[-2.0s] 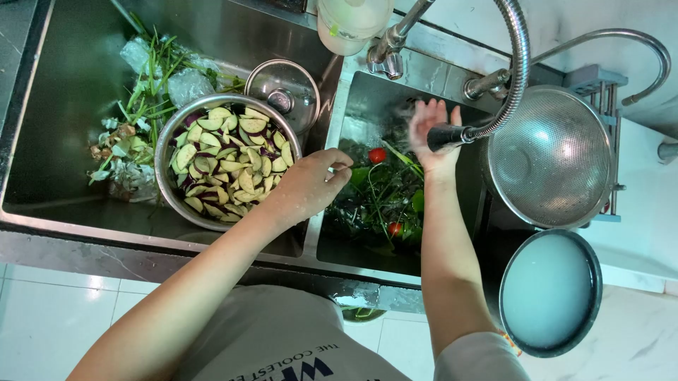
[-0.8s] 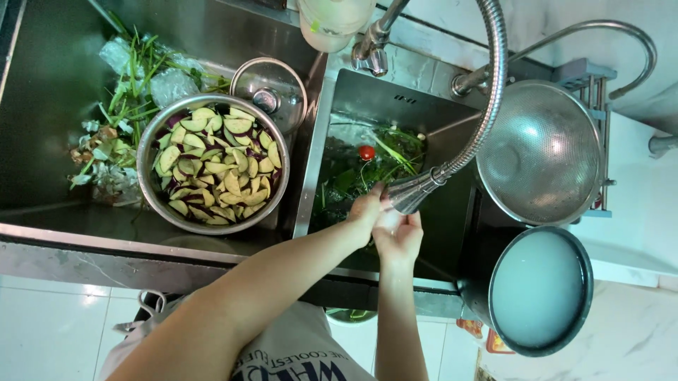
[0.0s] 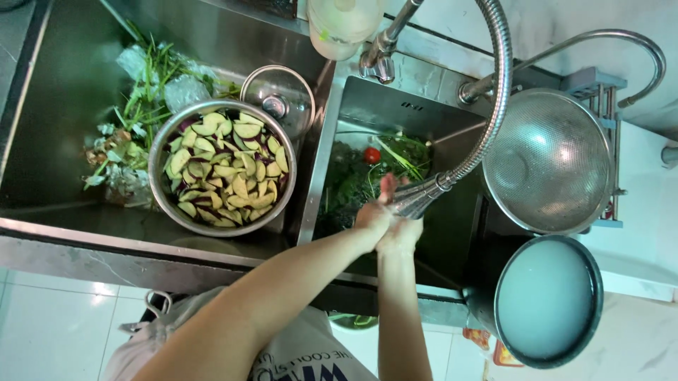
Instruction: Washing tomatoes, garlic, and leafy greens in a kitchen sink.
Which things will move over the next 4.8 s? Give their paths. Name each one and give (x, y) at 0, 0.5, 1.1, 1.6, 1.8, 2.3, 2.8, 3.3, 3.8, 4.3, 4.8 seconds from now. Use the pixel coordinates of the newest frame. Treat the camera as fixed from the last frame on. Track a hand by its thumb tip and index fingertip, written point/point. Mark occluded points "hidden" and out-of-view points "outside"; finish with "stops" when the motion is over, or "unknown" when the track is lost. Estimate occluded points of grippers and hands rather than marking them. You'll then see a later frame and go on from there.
steel mesh colander: (547, 161) (547, 161) (547, 161) (544, 160) (550, 155) (568, 178) (230, 113) (193, 144) (200, 150) (189, 141) (183, 143)
smaller red tomato: (372, 156) (372, 156) (372, 156) (372, 156) (372, 156) (372, 156) (372, 156) (372, 156) (372, 156) (372, 156) (352, 171)
flexible faucet spray head: (418, 196) (418, 196) (418, 196) (418, 196) (418, 196) (418, 196) (411, 173) (468, 146) stops
leafy greens: (366, 180) (366, 180) (366, 180) (366, 180) (366, 180) (366, 180) (366, 180) (366, 180) (351, 172) (354, 178) (358, 183)
left hand: (393, 202)/(389, 211) (382, 216)/(386, 190) (368, 196)/(371, 195) (368, 189)/(357, 169) (373, 196)/(368, 176) (376, 271)/(374, 172) (206, 208)/(210, 196) (174, 212)/(170, 204) (179, 218)/(171, 204) (177, 214)/(171, 202) (172, 216)/(165, 204)
right hand: (411, 196)/(405, 180) (391, 194)/(380, 190) (390, 185)/(380, 183) (496, 174)/(488, 161) (494, 178)/(493, 161) (454, 235)/(452, 201) (354, 215)/(378, 152) (364, 169)/(370, 147) (345, 195)/(338, 183) (367, 182)/(383, 161) (339, 147)/(349, 125)

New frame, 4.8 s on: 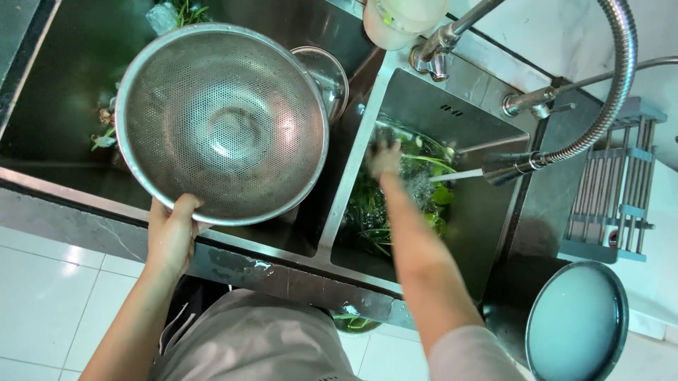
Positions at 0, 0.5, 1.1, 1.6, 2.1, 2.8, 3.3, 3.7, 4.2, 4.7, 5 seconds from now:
steel mesh colander: (222, 124) (229, 129) (238, 136) (242, 138) (244, 138) (246, 138) (252, 141) (249, 140) (254, 140) stops
smaller red tomato: (397, 174) (387, 190) (476, 168) (468, 175) (465, 189) (237, 171) (302, 176) (301, 165) (279, 182) (301, 174) (300, 177)
larger red tomato: hidden hidden hidden hidden hidden hidden (418, 205) (407, 206) (475, 182) (479, 196) (478, 191)
left hand: (196, 199)/(189, 185) (204, 200)/(197, 182) (210, 203)/(205, 188) (212, 204)/(205, 189) (212, 204)/(204, 187) (210, 202)/(204, 188) (212, 205)/(205, 189) (212, 205)/(205, 189) (215, 204)/(212, 188) stops
right hand: (367, 149)/(381, 127) (378, 196)/(383, 181) (493, 163)/(479, 152) (479, 163)/(473, 164) (477, 175)/(466, 174) (397, 173)/(398, 161) (406, 208)/(432, 197) (399, 206)/(411, 186) (489, 164)/(475, 160) (482, 181)/(478, 174) (483, 176)/(475, 173)

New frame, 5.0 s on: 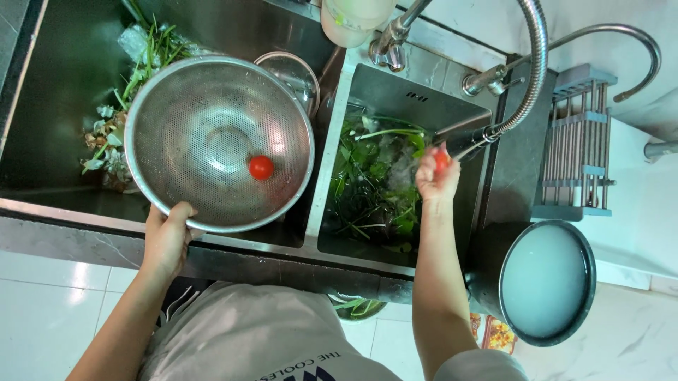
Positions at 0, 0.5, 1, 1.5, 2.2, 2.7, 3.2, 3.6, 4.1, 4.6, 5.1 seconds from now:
steel mesh colander: (219, 144) (219, 146) (204, 140) (207, 145) (204, 138) (203, 137) (203, 138) (200, 136) (207, 138) (206, 139) (199, 139)
smaller red tomato: (261, 167) (260, 169) (253, 159) (254, 161) (256, 156) stops
larger red tomato: (440, 161) (236, 184) (221, 177) (242, 183) stops
right hand: (447, 148)/(439, 146) (321, 155)/(319, 144) (381, 115)/(375, 115) (371, 133)/(370, 133) (355, 182)/(364, 170) (416, 153)/(409, 150) (363, 132)/(357, 131) (355, 135)/(355, 138) (445, 145)/(438, 146) (411, 218)/(416, 213) (420, 120)/(421, 121)

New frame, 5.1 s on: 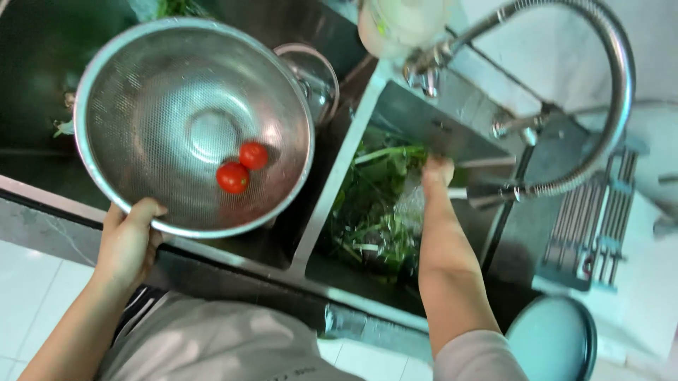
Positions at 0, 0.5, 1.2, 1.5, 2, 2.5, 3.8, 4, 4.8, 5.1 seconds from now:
steel mesh colander: (195, 127) (180, 120) (174, 116) (176, 114) (180, 115) (180, 116) (190, 122) (187, 119) (190, 124) (196, 125)
smaller red tomato: (253, 156) (244, 149) (237, 151) (237, 151) (241, 153) (241, 153) (247, 155) (246, 153) (246, 155) (251, 155)
larger red tomato: (233, 178) (224, 173) (216, 172) (216, 172) (219, 173) (221, 174) (226, 177) (225, 173) (226, 176) (230, 177)
leafy greens: (381, 206) (381, 206) (381, 206) (381, 206) (381, 206) (381, 206) (383, 193) (381, 193) (381, 200) (381, 200)
left hand: (158, 206)/(157, 193) (151, 205)/(149, 192) (139, 199)/(138, 183) (137, 199)/(137, 183) (142, 198)/(141, 184) (145, 200)/(146, 183) (150, 201)/(151, 186) (150, 199)/(154, 187) (151, 201)/(152, 186) (158, 202)/(160, 189)
right hand: (431, 153)/(432, 153) (437, 164)/(435, 167) (401, 240)/(403, 245) (395, 243)/(398, 248) (406, 241)/(405, 246) (433, 181)/(427, 171) (428, 194)/(427, 188) (425, 180)/(428, 167) (394, 178)/(395, 178) (466, 181)/(457, 177)

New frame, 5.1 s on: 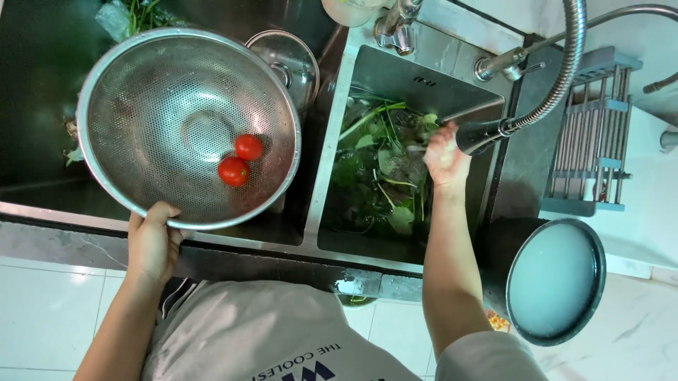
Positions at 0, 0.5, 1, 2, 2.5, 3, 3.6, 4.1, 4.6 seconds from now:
steel mesh colander: (189, 128) (203, 132) (222, 131) (176, 134) (181, 129) (183, 126) (200, 128) (202, 124) (204, 118)
smaller red tomato: (248, 147) (256, 152) (267, 148) (241, 148) (245, 146) (248, 147) (259, 150) (263, 146) (264, 141)
larger red tomato: (233, 171) (239, 173) (249, 174) (227, 174) (231, 173) (233, 171) (242, 174) (246, 171) (248, 167)
leafy greens: (383, 164) (383, 164) (383, 164) (384, 165) (389, 163) (397, 181) (389, 167) (385, 163) (385, 163)
handful of peeled garlic cloves: hidden hidden (266, 172) (259, 165) (262, 165) (263, 166) (273, 169) (277, 165) (278, 162)
left hand: (172, 208)/(171, 196) (180, 207)/(178, 194) (191, 204)/(187, 194) (166, 225)/(163, 220) (169, 219)/(166, 209) (168, 217)/(164, 205) (178, 217)/(171, 201) (182, 212)/(175, 199) (184, 209)/(178, 192)
right hand: (463, 129)/(454, 126) (453, 135)/(450, 141) (264, 181)/(262, 164) (352, 203)/(356, 179) (354, 183)/(382, 164) (410, 173)/(405, 169) (341, 182)/(343, 162) (383, 190)/(381, 176) (455, 125)/(444, 128)

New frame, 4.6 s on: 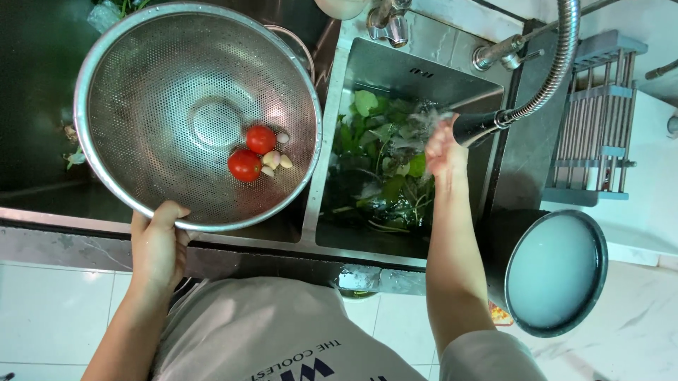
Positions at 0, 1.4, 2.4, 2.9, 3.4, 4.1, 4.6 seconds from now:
steel mesh colander: (198, 116) (213, 123) (199, 128) (214, 124) (225, 119) (298, 136) (381, 166)
smaller red tomato: (260, 139) (269, 147) (257, 141) (268, 142) (274, 141) (320, 163) (388, 191)
larger red tomato: (245, 165) (253, 172) (243, 168) (254, 167) (256, 164) (296, 179) (366, 198)
handful of peeled garlic cloves: (274, 159) (283, 167) (273, 160) (282, 160) (286, 160) (323, 187) (384, 212)
single peeled garlic clove: hidden (268, 125) (253, 120) (266, 121) (272, 118) (324, 143) (396, 179)
left hand: (181, 209)/(175, 192) (188, 213)/(179, 193) (188, 212)/(182, 205) (194, 208)/(187, 197) (196, 204)/(189, 189) (239, 194)/(231, 162) (326, 191)/(325, 160)
right hand: (454, 117)/(443, 120) (422, 160)/(419, 148) (390, 130)/(395, 126) (442, 111)/(438, 112) (412, 148)/(409, 146) (472, 157)/(501, 152) (482, 141)/(504, 130)

